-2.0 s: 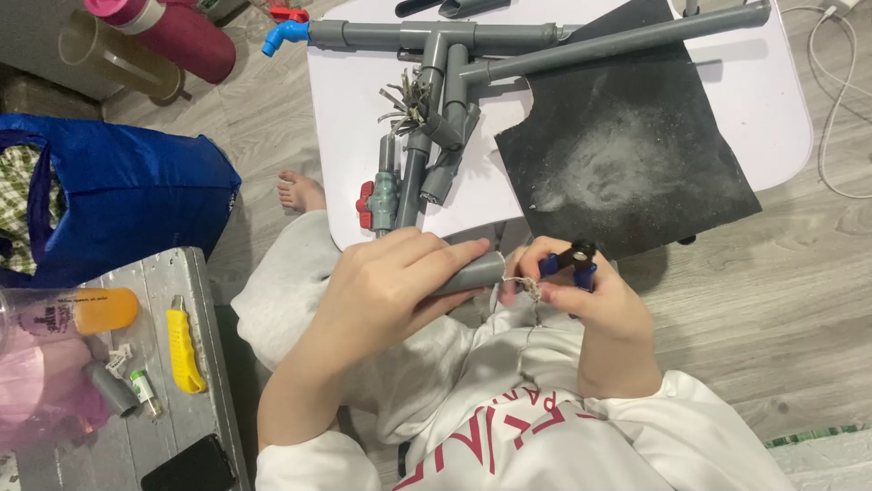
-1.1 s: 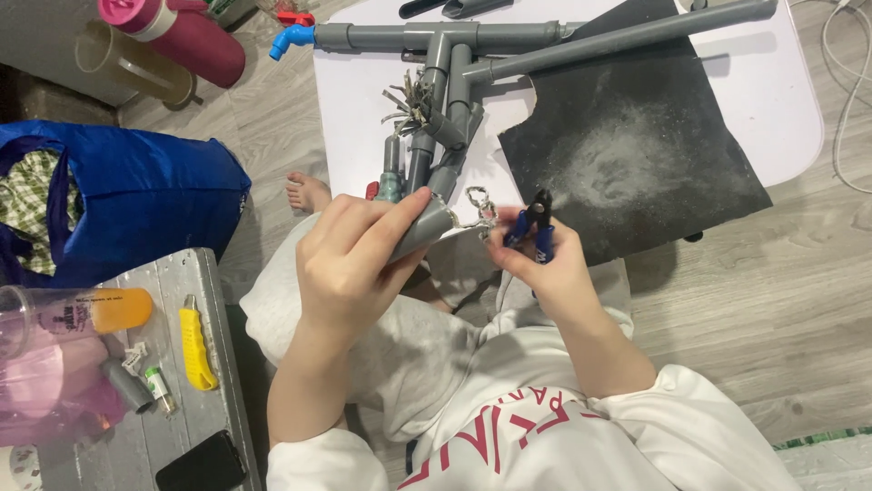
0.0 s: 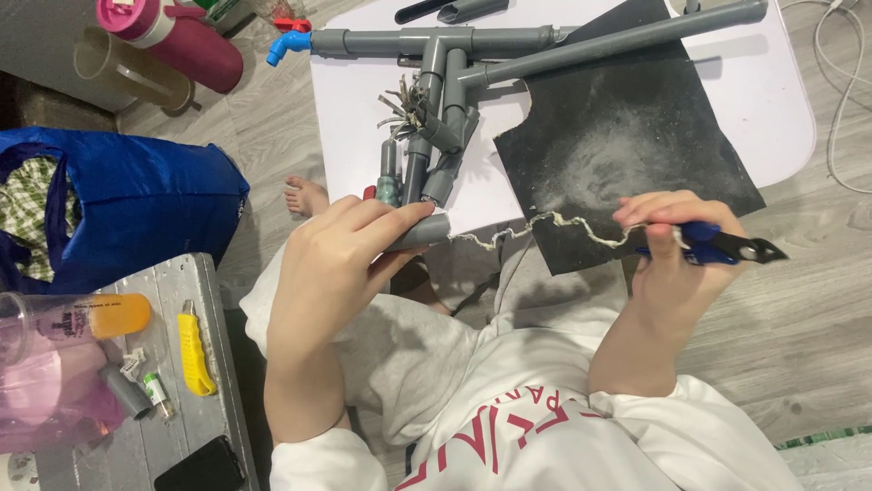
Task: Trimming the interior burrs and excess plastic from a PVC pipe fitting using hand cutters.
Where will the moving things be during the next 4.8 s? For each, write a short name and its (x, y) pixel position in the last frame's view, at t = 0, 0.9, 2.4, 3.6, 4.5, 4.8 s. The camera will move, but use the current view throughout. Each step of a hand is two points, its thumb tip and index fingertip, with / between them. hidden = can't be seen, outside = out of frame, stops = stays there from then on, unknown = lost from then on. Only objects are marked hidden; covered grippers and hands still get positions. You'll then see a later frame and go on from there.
short gray PVC pipe with a curly trimmed strip: (413, 233) (385, 215) (472, 316) (456, 299) stops
blue-handled flush cutters: (715, 245) (677, 198) (528, 307) (514, 292) (517, 288) (516, 296)
left hand: (410, 252)/(427, 206) (388, 226)/(382, 180) (471, 329)/(482, 329) (474, 267)/(457, 285) (476, 260)/(458, 278) (486, 284)/(458, 294)
right hand: (651, 236)/(666, 219) (661, 216)/(654, 144) (505, 331)/(479, 277) (486, 285)/(484, 268) (488, 296)/(489, 245) (488, 301)/(486, 244)

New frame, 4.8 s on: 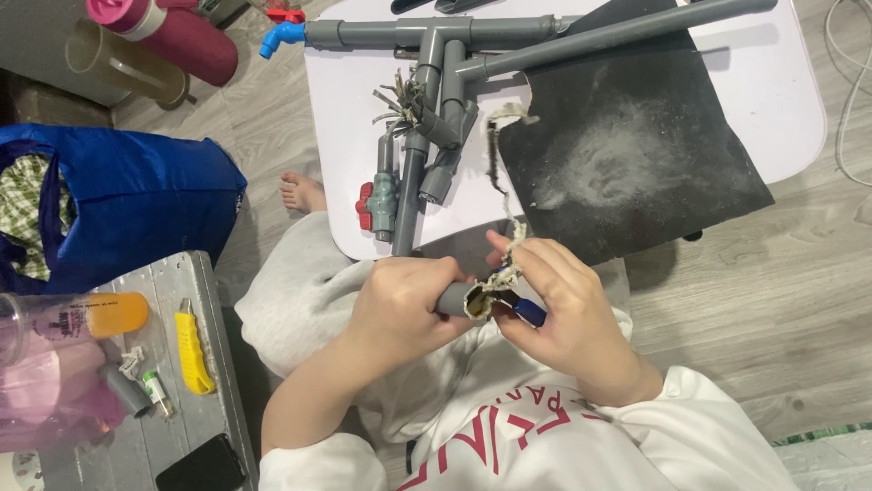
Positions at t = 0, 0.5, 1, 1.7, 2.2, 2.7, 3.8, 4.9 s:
blue-handled flush cutters: (514, 299) (514, 302) (517, 309) (521, 295) (517, 298) (514, 307) (517, 289) (511, 281)
left hand: (484, 286)/(455, 296) (485, 282)/(457, 291) (490, 290)/(462, 295) (468, 269)/(454, 285) (482, 304)/(454, 304) (470, 347)/(433, 347) (478, 275)/(453, 289) (464, 298)/(453, 292)
right hand: (485, 303)/(484, 244) (486, 308)/(475, 257) (492, 321)/(469, 272) (502, 284)/(488, 279) (489, 288)/(492, 294) (481, 301)/(493, 304) (485, 303)/(480, 267) (482, 283)/(491, 273)

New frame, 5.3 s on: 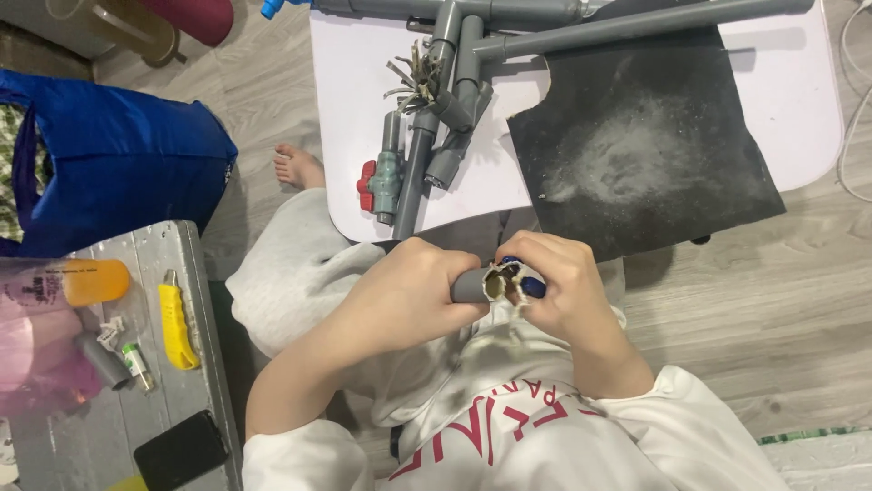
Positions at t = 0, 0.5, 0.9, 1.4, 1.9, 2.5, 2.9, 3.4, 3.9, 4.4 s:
short gray PVC pipe with a curly trimmed strip: (469, 285) (472, 297) (476, 307) (456, 232) (421, 159) (387, 186) (406, 221) (449, 266) (538, 296) (509, 282)
blue-handled flush cutters: (519, 278) (523, 283) (523, 289) (547, 260) (554, 208) (651, 209) (684, 223) (667, 310) (627, 293) (589, 284)
left hand: (477, 298)/(471, 290) (486, 318)/(461, 327) (490, 342)/(458, 347) (466, 244)/(461, 204) (412, 178)/(424, 119) (390, 201)/(398, 163) (386, 239)/(407, 194) (448, 269)/(445, 256) (535, 388)/(556, 278) (518, 307)/(538, 250)
right hand: (501, 274)/(491, 266) (516, 281)/(496, 279) (499, 283)/(487, 285) (528, 300)/(504, 242) (511, 232)/(519, 216) (589, 189)/(605, 195) (626, 213)/(652, 190) (631, 344)/(620, 260) (578, 296)/(589, 270) (547, 302)/(546, 225)

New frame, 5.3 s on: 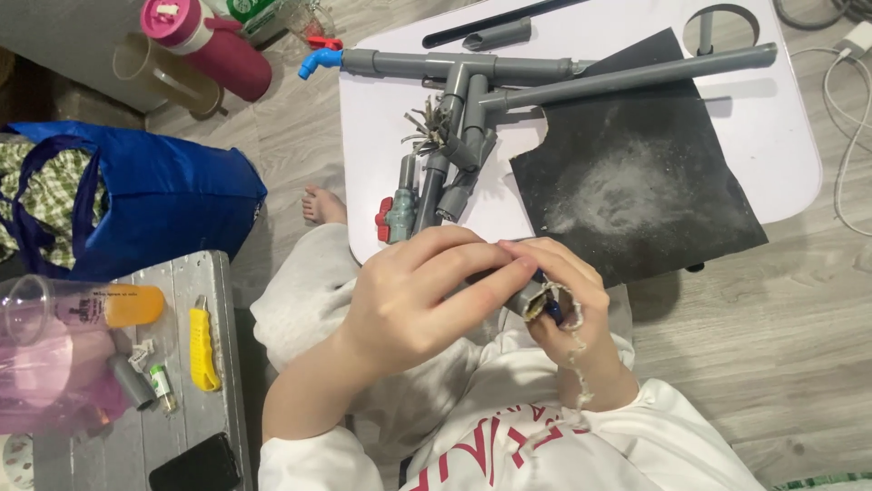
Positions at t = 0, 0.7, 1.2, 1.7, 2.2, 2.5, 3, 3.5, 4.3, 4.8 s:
short gray PVC pipe with a curly trimmed strip: (518, 289) (506, 290) (493, 312) (486, 291) (468, 334) (445, 273) (446, 229) (455, 227) (462, 279) (431, 217)
blue-handled flush cutters: (548, 296) (542, 287) (530, 294) (531, 278) (516, 310) (500, 285) (484, 292) (504, 282) (522, 282) (516, 273)
left hand: (496, 278)/(523, 259) (512, 300)/(503, 252) (495, 291)/(476, 289) (512, 299)/(500, 269) (505, 307)/(513, 303) (462, 283)/(478, 260) (436, 248)/(455, 166) (452, 232)/(452, 211) (494, 291)/(473, 247) (450, 229)/(417, 232)
right hand: (525, 321)/(504, 252) (506, 304)/(502, 263) (519, 313)/(499, 288) (500, 297)/(489, 234) (483, 319)/(487, 220) (475, 306)/(473, 282) (482, 328)/(448, 284) (488, 313)/(464, 258) (543, 318)/(492, 246) (530, 305)/(490, 236)

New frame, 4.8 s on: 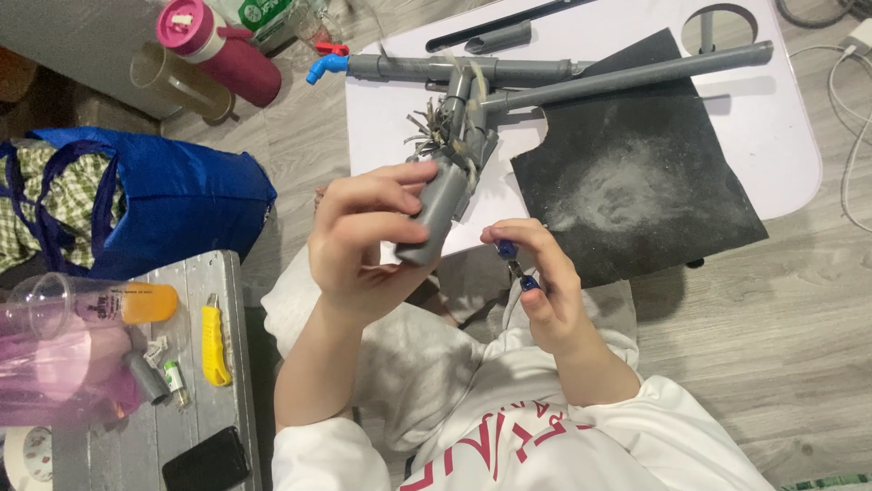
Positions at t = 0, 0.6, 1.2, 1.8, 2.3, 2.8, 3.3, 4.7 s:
short gray PVC pipe with a curly trimmed strip: (432, 211) (481, 226) (494, 216) (525, 198) (495, 182) (402, 64) (432, 186) (502, 271)
blue-handled flush cutters: (516, 267) (541, 254) (574, 240) (600, 226) (557, 205) (574, 197) (549, 242) (535, 268)
left hand: (451, 223)/(418, 225) (475, 215)/(495, 223) (501, 233)/(500, 241) (529, 220)/(519, 241) (495, 205)/(487, 175) (393, 79)/(406, 69) (476, 213)/(472, 172) (503, 239)/(512, 231)
right hand: (530, 298)/(492, 232) (552, 294)/(522, 215) (518, 252)/(538, 217) (544, 233)/(550, 212) (533, 221)/(519, 188) (562, 209)/(537, 177) (587, 264)/(512, 208) (544, 305)/(506, 229)

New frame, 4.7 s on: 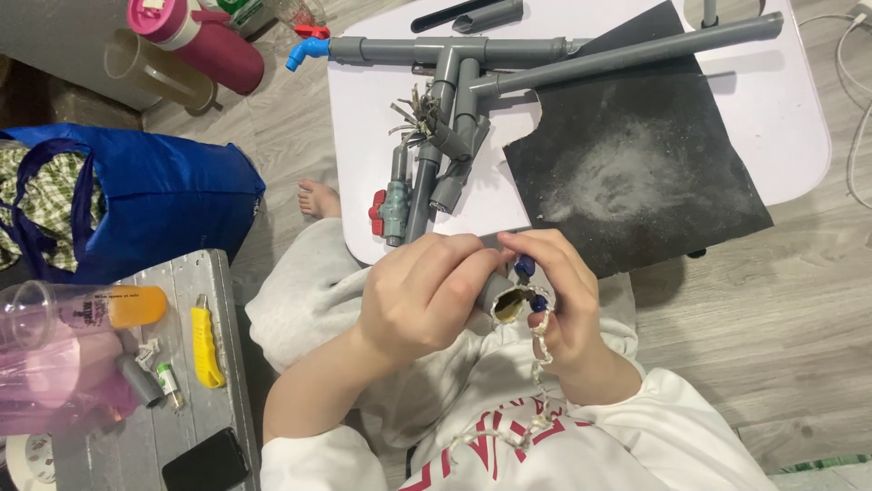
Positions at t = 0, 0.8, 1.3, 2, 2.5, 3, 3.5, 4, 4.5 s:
short gray PVC pipe with a curly trimmed strip: (493, 293) (495, 308) (495, 304) (477, 301) (471, 333) (473, 334) (471, 341) (474, 336) (470, 331)
blue-handled flush cutters: (530, 284) (530, 288) (534, 278) (523, 277) (523, 309) (521, 303) (518, 317) (523, 309) (517, 306)
left hand: (494, 258)/(503, 249) (477, 261)/(474, 288) (483, 265)/(465, 292) (475, 314)/(477, 298) (476, 379)/(449, 362) (485, 345)/(478, 325) (491, 356)/(478, 339) (483, 339)/(477, 327) (470, 337)/(468, 324)
right hand: (539, 328)/(499, 238) (502, 257)/(500, 268) (494, 258)/(505, 259) (494, 262)/(504, 258) (507, 306)/(508, 272) (497, 285)/(489, 264) (492, 346)/(474, 283) (499, 290)/(490, 268) (485, 316)/(485, 254)

